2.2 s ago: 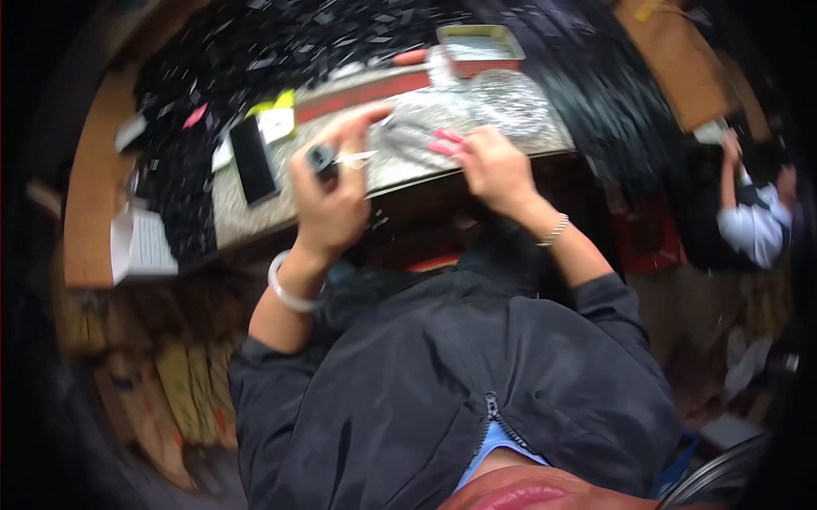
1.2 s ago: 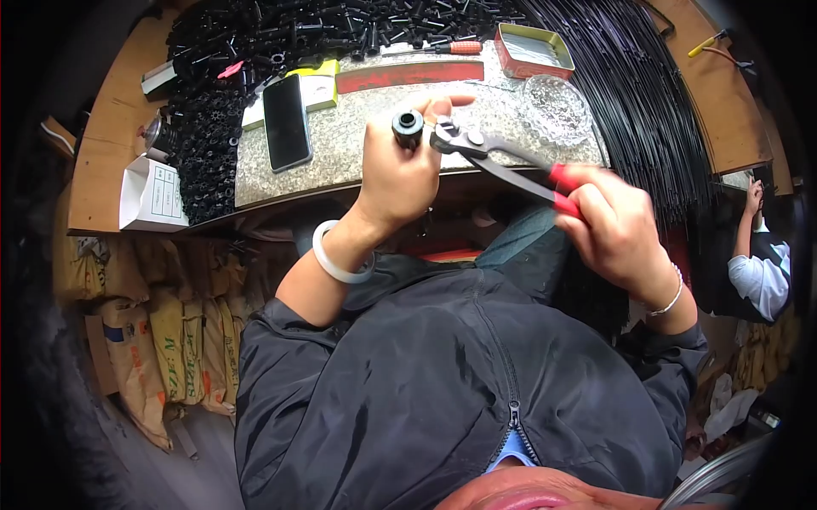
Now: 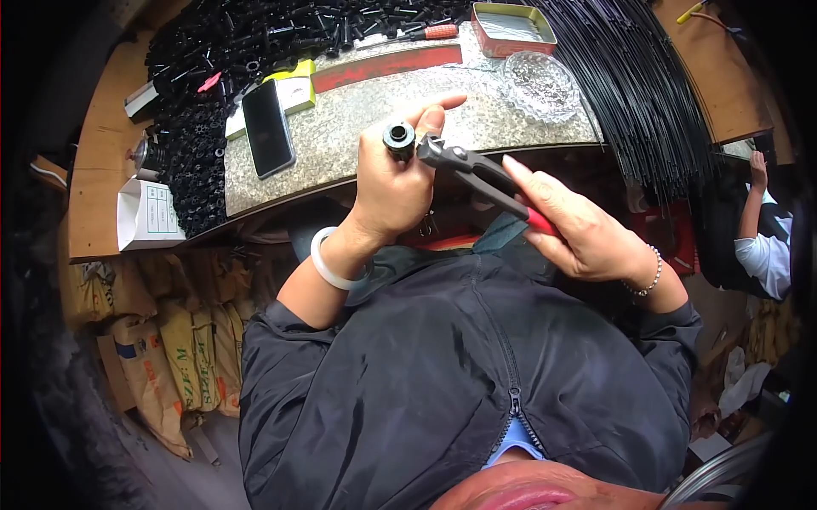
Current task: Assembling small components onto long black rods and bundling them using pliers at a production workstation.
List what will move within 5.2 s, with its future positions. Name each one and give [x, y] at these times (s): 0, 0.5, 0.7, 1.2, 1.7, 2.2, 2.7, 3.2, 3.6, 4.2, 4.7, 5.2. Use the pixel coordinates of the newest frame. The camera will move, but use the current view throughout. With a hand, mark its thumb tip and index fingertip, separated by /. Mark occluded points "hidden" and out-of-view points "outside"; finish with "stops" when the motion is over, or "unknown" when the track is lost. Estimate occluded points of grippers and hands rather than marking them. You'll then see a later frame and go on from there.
red-handled pliers: [495, 185] [498, 182] [508, 125] [490, 68] [521, 56] [510, 223] [466, 247] [460, 250] [511, 196] [492, 161] [502, 155] [507, 133]
black rod bundle with round hub: [400, 142] [413, 141] [363, 143] [377, 152] [400, 145] [432, 147] [429, 147] [423, 146] [415, 148] [372, 122] [380, 119] [379, 106]
left hand: [442, 113]/[460, 102] [449, 107]/[464, 98] [407, 106]/[428, 96] [418, 115]/[433, 100] [443, 114]/[459, 109] [491, 129]/[496, 132] [475, 117]/[491, 107] [470, 115]/[487, 107] [479, 136]/[474, 103] [414, 81]/[436, 70] [421, 83]/[444, 80] [427, 81]/[450, 86]
right hand: [535, 231]/[510, 157] [504, 210]/[517, 229] [536, 144]/[534, 134] [525, 83]/[523, 74] [547, 69]/[546, 59] [507, 139]/[520, 125] [471, 167]/[479, 140] [454, 161]/[462, 140] [444, 150]/[457, 125] [525, 203]/[490, 164] [530, 190]/[526, 198] [543, 168]/[545, 149]

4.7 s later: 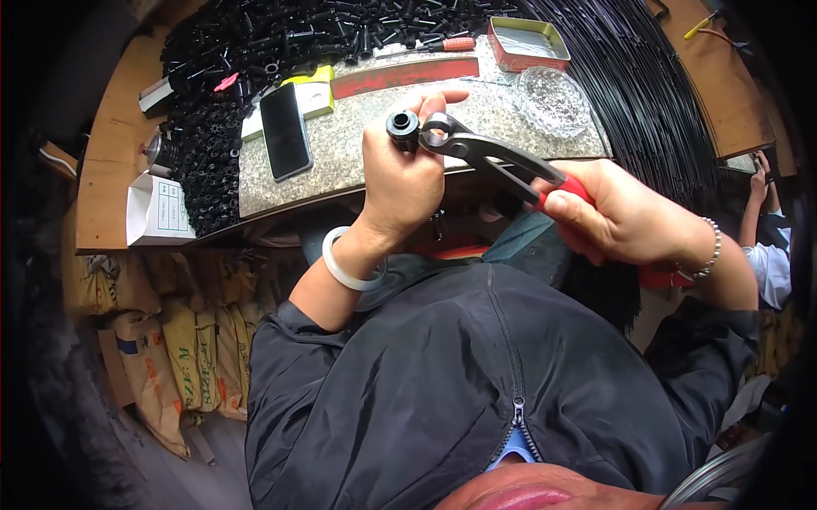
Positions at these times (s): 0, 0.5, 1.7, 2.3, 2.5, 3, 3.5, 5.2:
red-handled pliers: [517, 170] [522, 149] [473, 115] stops
black rod bundle with round hub: [403, 130] [403, 118] [637, 126] [277, 316] [335, 333] hidden hidden hidden
left hand: [445, 98]/[465, 95] [451, 96]/[471, 102] [458, 203]/[459, 171] [302, 338]/[295, 334] [370, 384]/[357, 383] [337, 291]/[322, 281] [458, 268]/[447, 262] [443, 269]/[434, 270]
right hand: [545, 204]/[539, 211] [559, 184]/[559, 166] [681, 196]/[642, 120] [442, 232]/[429, 225] [422, 248]/[413, 241] [448, 242]/[449, 233] [457, 259]/[458, 255] [446, 267]/[451, 261]

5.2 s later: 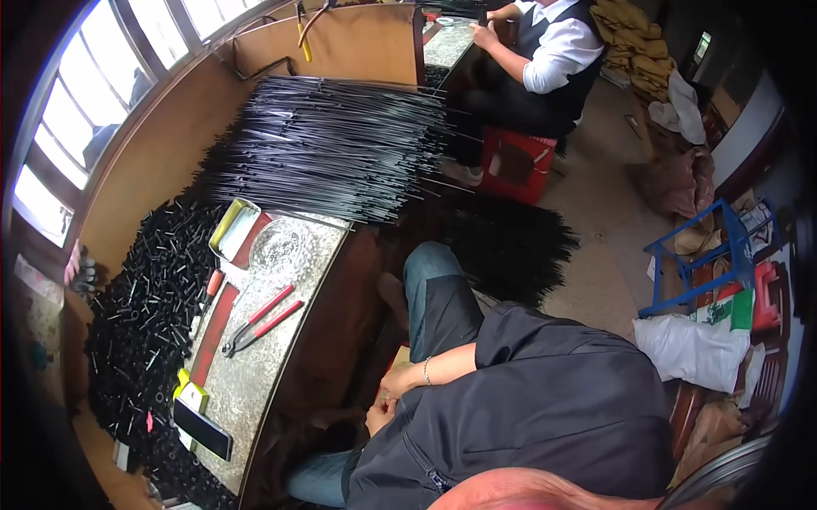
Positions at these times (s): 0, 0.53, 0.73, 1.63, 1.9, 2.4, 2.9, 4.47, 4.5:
left hand: [393, 400]/[391, 406] [388, 403]/[383, 408] [381, 395]/[377, 402] [391, 392]/[382, 388] [394, 397]/[389, 391] [398, 407]/[396, 406] [391, 406]/[392, 410] outside/[79, 411] outside/[88, 415]
right hand: [389, 401]/[391, 391] [388, 402]/[387, 394] [384, 397]/[385, 391] [381, 394]/[384, 390] [369, 411]/[369, 406] [389, 409]/[390, 407] [394, 412]/[395, 409] [368, 396]/[370, 395] [370, 400]/[371, 396]

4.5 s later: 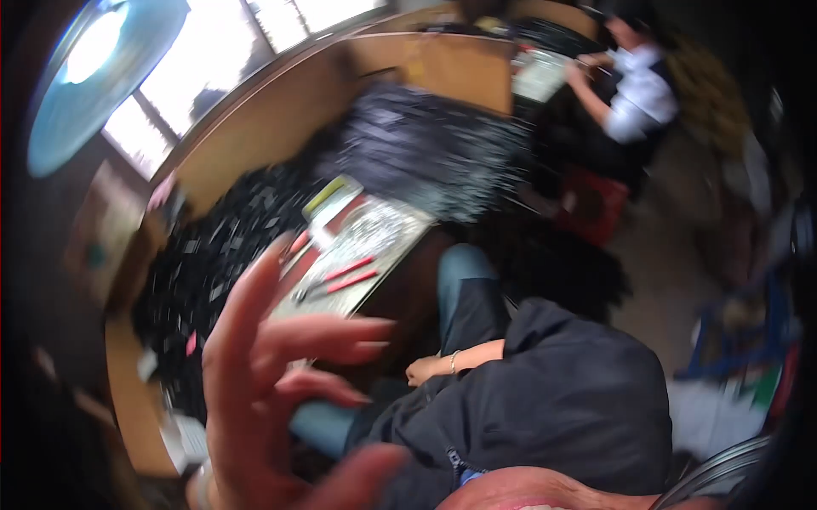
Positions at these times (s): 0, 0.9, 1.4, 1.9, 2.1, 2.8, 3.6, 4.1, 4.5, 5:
loose bunch of black rods: hidden hidden hidden hidden hidden hidden [482, 78] [457, 63] [319, 166] [291, 258]
left hand: [453, 460]/[273, 252] [299, 334]/[289, 328] [344, 349]/[342, 340] [350, 339]/[348, 333] [350, 340]/[350, 333] [369, 349]/[367, 340] [377, 351]/[374, 340] [363, 295]/[341, 262] [332, 198]/[279, 171] [262, 243]/[256, 221]
right hand: [406, 386]/[408, 384] [400, 379]/[403, 376] [451, 145]/[456, 139] [450, 129]/[453, 126] [444, 123]/[451, 120] [435, 134]/[451, 129] [479, 84]/[483, 80] [455, 66]/[461, 60] [333, 174]/[341, 167] [374, 287]/[360, 286]

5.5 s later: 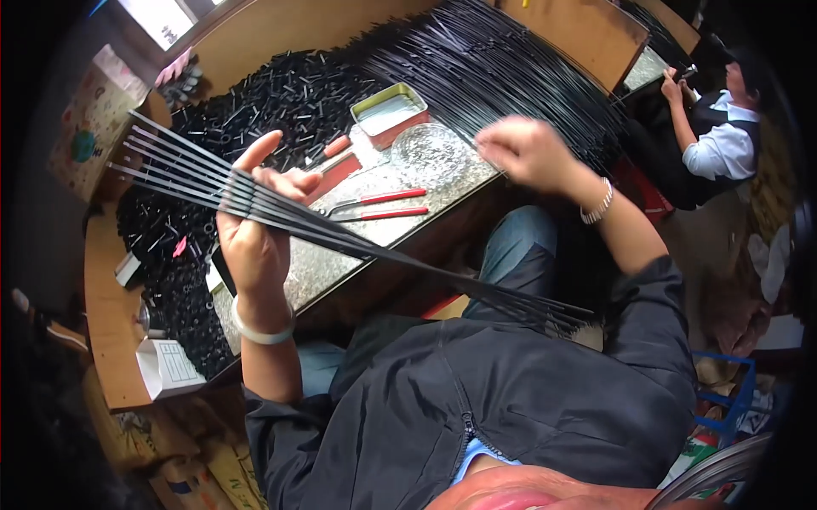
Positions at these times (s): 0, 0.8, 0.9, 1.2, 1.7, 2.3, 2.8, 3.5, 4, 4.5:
red-handled pliers: [374, 207] [374, 207] [374, 207] [374, 207] [374, 207] [374, 207] [374, 207] [401, 199] [412, 198] [412, 198]
loose bunch of black rods: [338, 237] [345, 216] [347, 213] [337, 168] [314, 199] [314, 231] [328, 247] [363, 272] stops
left hand: [259, 176]/[275, 137] [295, 168]/[299, 131] [301, 166]/[303, 128] [318, 139]/[300, 98] [308, 182]/[316, 150] [282, 190]/[273, 165] [357, 260]/[359, 253] [377, 278]/[399, 256] stops
right hand: [491, 155]/[488, 149] [555, 64]/[560, 67] [550, 60]/[554, 62] [495, 106]/[478, 98] [449, 278]/[424, 261] [405, 278]/[404, 281] [401, 255]/[394, 242] [413, 186]/[417, 175] [389, 122]/[386, 114] [390, 117]/[393, 110]

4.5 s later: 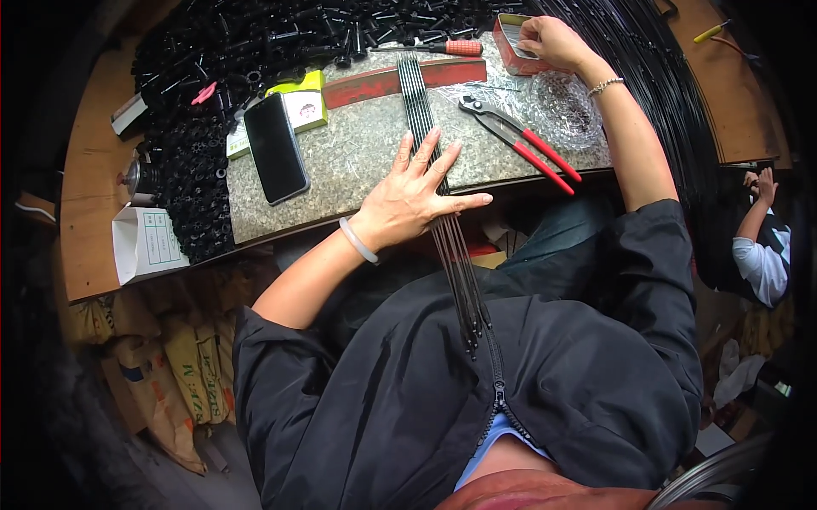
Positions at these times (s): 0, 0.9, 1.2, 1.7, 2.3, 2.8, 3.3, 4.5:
right hand: [522, 45]/[526, 39] [434, 54]/[435, 50] [428, 55]/[429, 53] [425, 56]/[427, 53] [420, 56]/[423, 53] [426, 56]/[427, 52] [421, 56]/[418, 50] [435, 47]/[431, 34]

